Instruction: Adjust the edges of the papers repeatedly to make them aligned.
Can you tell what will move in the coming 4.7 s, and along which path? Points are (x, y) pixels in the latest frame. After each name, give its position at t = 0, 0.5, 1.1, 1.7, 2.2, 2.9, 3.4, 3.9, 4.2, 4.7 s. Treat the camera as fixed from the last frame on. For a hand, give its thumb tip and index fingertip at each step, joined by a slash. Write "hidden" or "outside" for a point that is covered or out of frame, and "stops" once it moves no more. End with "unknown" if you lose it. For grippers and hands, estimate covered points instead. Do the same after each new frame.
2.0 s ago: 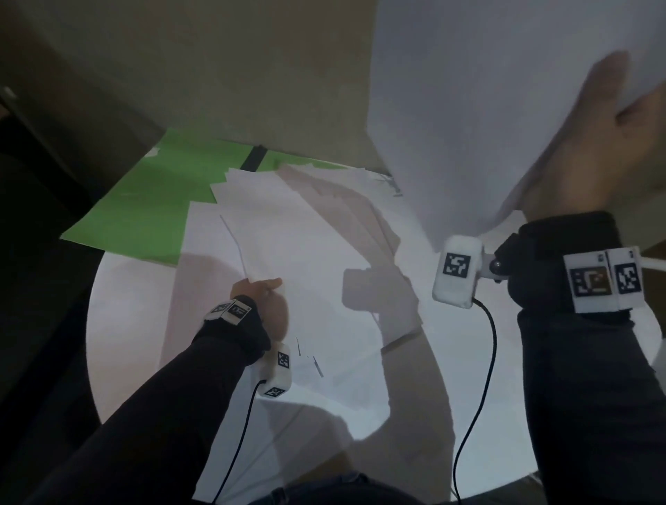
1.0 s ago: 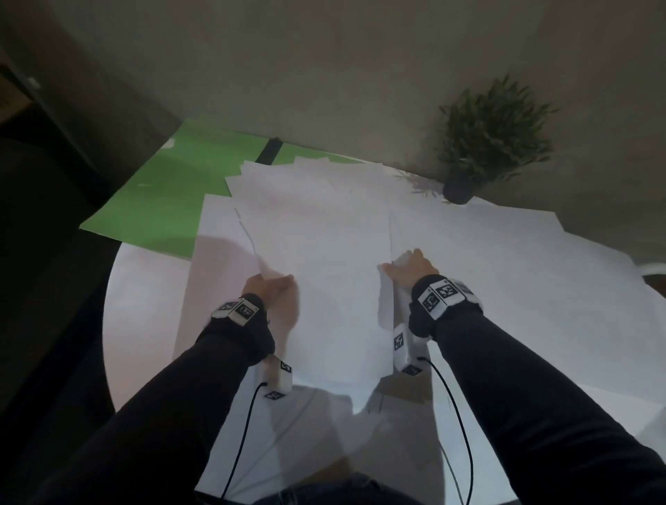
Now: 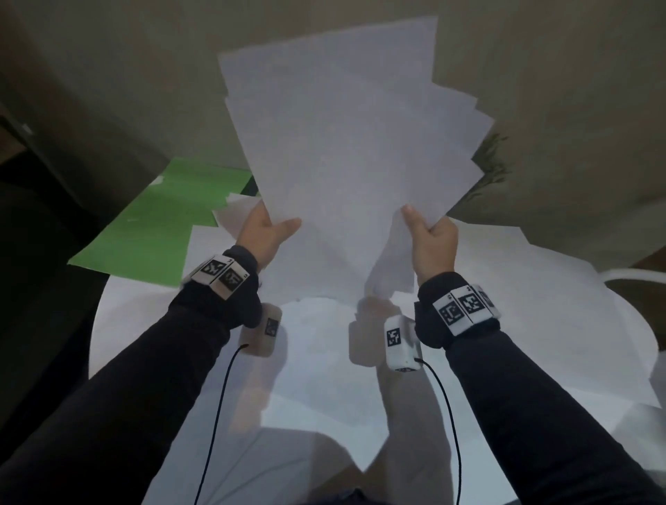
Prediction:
stack of white paper: (343, 167) (345, 197) (349, 214) (349, 208) (352, 220) (346, 208) (347, 217) (352, 210) (352, 207) (296, 314)
left hand: (298, 218)/(295, 200) (307, 201)/(291, 187) (313, 218)/(294, 207) (313, 232)/(291, 216) (325, 235)/(303, 213) (324, 222)/(313, 204) (320, 217)/(313, 205) (311, 205)/(304, 197) (311, 229)/(302, 220) (254, 302)/(246, 303)
right hand: (405, 208)/(402, 214) (402, 195)/(422, 183) (399, 214)/(407, 209) (387, 238)/(399, 229) (389, 223)/(418, 206) (444, 100)/(454, 125) (445, 142)/(459, 131) (391, 212)/(402, 195) (386, 216)/(398, 197) (396, 305)/(413, 301)

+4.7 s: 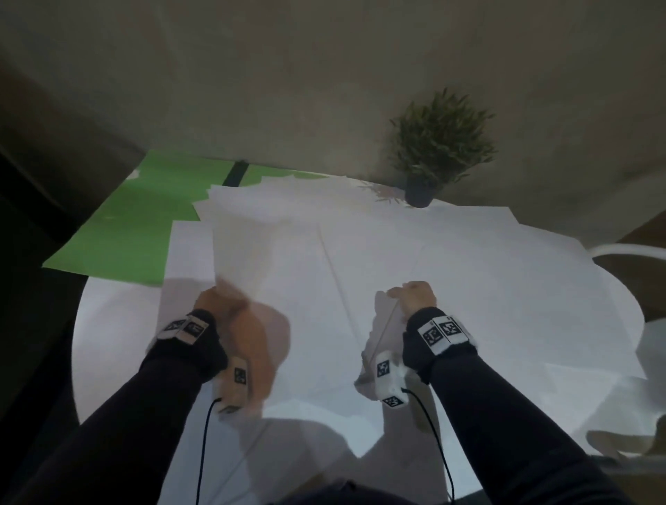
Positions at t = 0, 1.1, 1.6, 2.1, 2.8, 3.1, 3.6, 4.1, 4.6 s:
stack of white paper: (286, 307) (277, 320) (293, 315) (292, 313) (292, 315) (293, 312) (294, 311) (250, 320) (298, 323)
white paper sheet: (369, 286) (334, 248) hidden hidden hidden hidden hidden hidden hidden
white paper sheets: hidden hidden (368, 278) (364, 266) (365, 267) (368, 262) (383, 114) (325, 305) (336, 273)
left hand: (242, 297)/(234, 299) (249, 272)/(247, 298) (261, 310)/(252, 310) (262, 310)/(255, 309) (262, 311)/(255, 307) (262, 311)/(255, 307) (262, 310)/(252, 310) (257, 302)/(250, 309) (230, 271)/(238, 301)
right hand: (387, 292)/(404, 287) (380, 258)/(381, 245) (381, 285)/(395, 286) (356, 283)/(371, 280) (362, 288)/(376, 288) (367, 273)/(378, 268) (436, 85)/(460, 70) (371, 277)/(378, 270) (392, 270)/(386, 269)

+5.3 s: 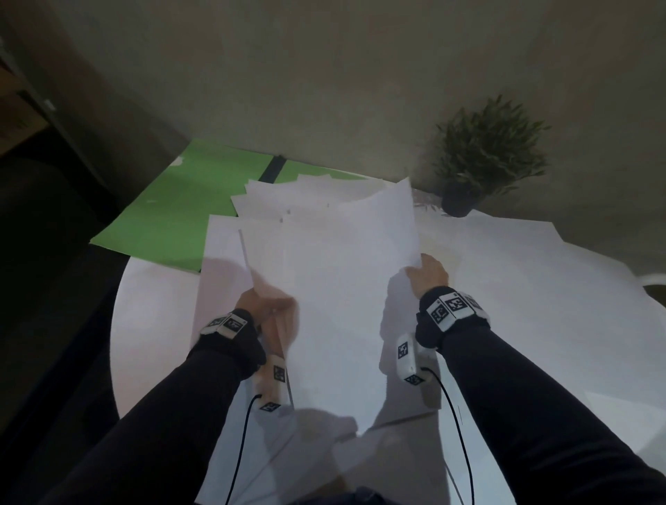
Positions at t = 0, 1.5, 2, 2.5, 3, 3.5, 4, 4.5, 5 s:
stack of white paper: (328, 312) (375, 186) (371, 186) (364, 201) (367, 198) (375, 212) (377, 195) (371, 201) (345, 239)
left hand: (294, 299)/(281, 301) (336, 205)/(313, 185) (341, 211)/(302, 173) (329, 221)/(309, 193) (325, 246)/(313, 230) (330, 239)/(325, 233) (325, 221)/(325, 218) (339, 252)/(330, 231) (306, 243)/(301, 232)
right hand: (411, 269)/(411, 265) (441, 185)/(458, 177) (489, 82)/(490, 107) (469, 107)/(493, 94) (490, 93)/(491, 105) (493, 101)/(494, 109) (412, 210)/(428, 193) (385, 242)/(412, 217) (411, 230)/(415, 226)

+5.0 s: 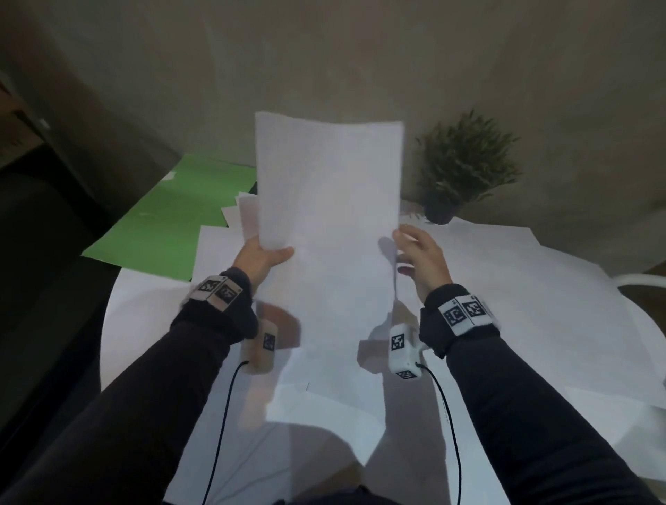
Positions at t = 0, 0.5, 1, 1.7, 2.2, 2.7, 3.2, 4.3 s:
stack of white paper: (329, 245) (292, 306) (289, 310) (283, 323) (281, 321) (285, 322) (310, 318) (295, 320)
white paper sheet: hidden (371, 276) (376, 246) (289, 333) hidden hidden hidden hidden
white paper sheets: hidden hidden hidden hidden (350, 276) (361, 273) (406, 298) (308, 309)
left hand: (292, 249)/(287, 240) (259, 306)/(248, 310) (257, 313)/(248, 311) (261, 309)/(255, 306) (254, 313)/(243, 314) (256, 311)/(249, 307) (280, 300)/(262, 305) (255, 288)/(264, 300)
right hand: (391, 235)/(395, 231) (367, 303)/(388, 304) (410, 241)/(413, 228) (334, 305)/(338, 317) (344, 303)/(360, 293) (368, 296)/(382, 302) (428, 316)/(442, 311) (343, 314)/(353, 315)

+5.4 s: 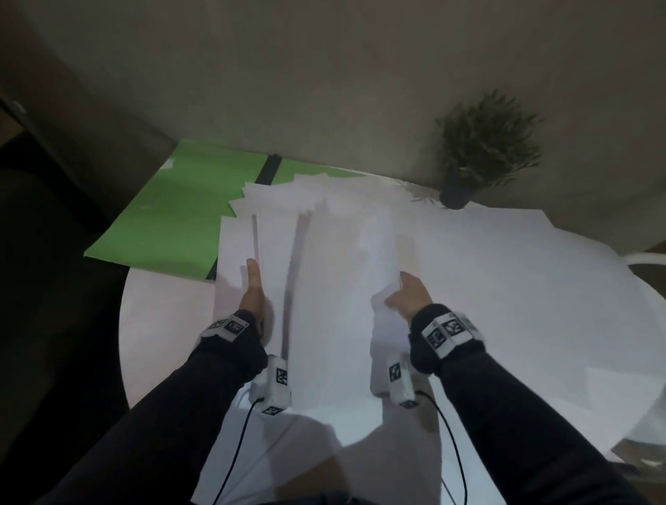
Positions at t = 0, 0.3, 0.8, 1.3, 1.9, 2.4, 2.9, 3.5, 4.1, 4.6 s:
stack of white paper: (323, 312) (322, 302) (362, 205) (364, 204) (323, 242) (294, 315) (297, 313) (299, 307) (299, 290) (293, 275)
creased white paper sheets: hidden hidden hidden hidden hidden (394, 307) (394, 307) (409, 310) (407, 310) (477, 187)
left hand: (253, 258)/(263, 289) (292, 302)/(289, 290) (314, 246)/(309, 219) (324, 223)/(310, 198) (291, 243)/(282, 231) (236, 284)/(228, 306) (238, 295)/(240, 296) (264, 294)/(253, 297) (262, 287)/(249, 294) (268, 278)/(258, 285)
right hand: (392, 303)/(387, 288) (381, 308)/(364, 284) (398, 242)/(409, 226) (399, 207)/(439, 184) (385, 224)/(396, 220) (373, 301)/(407, 285) (391, 303)/(425, 287) (417, 308)/(457, 307) (436, 283)/(446, 284) (528, 214)/(530, 203)

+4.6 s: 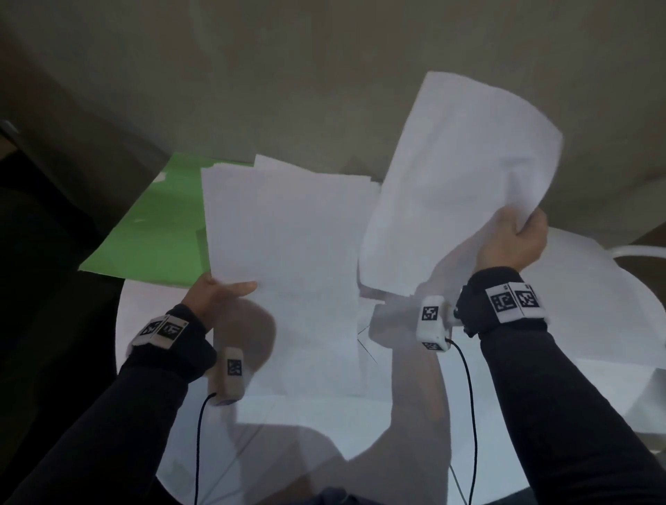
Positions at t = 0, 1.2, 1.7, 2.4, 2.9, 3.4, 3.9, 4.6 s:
stack of white paper: (286, 279) (278, 259) (284, 275) (290, 287) (305, 320) (317, 294) (338, 204) (339, 208)
creased white paper sheets: (458, 187) (377, 223) (398, 192) (454, 109) (325, 320) hidden hidden hidden
left hand: (261, 283)/(252, 291) (262, 277)/(262, 258) unknown
right hand: (508, 211)/(510, 201) (408, 251)/(402, 241) unknown

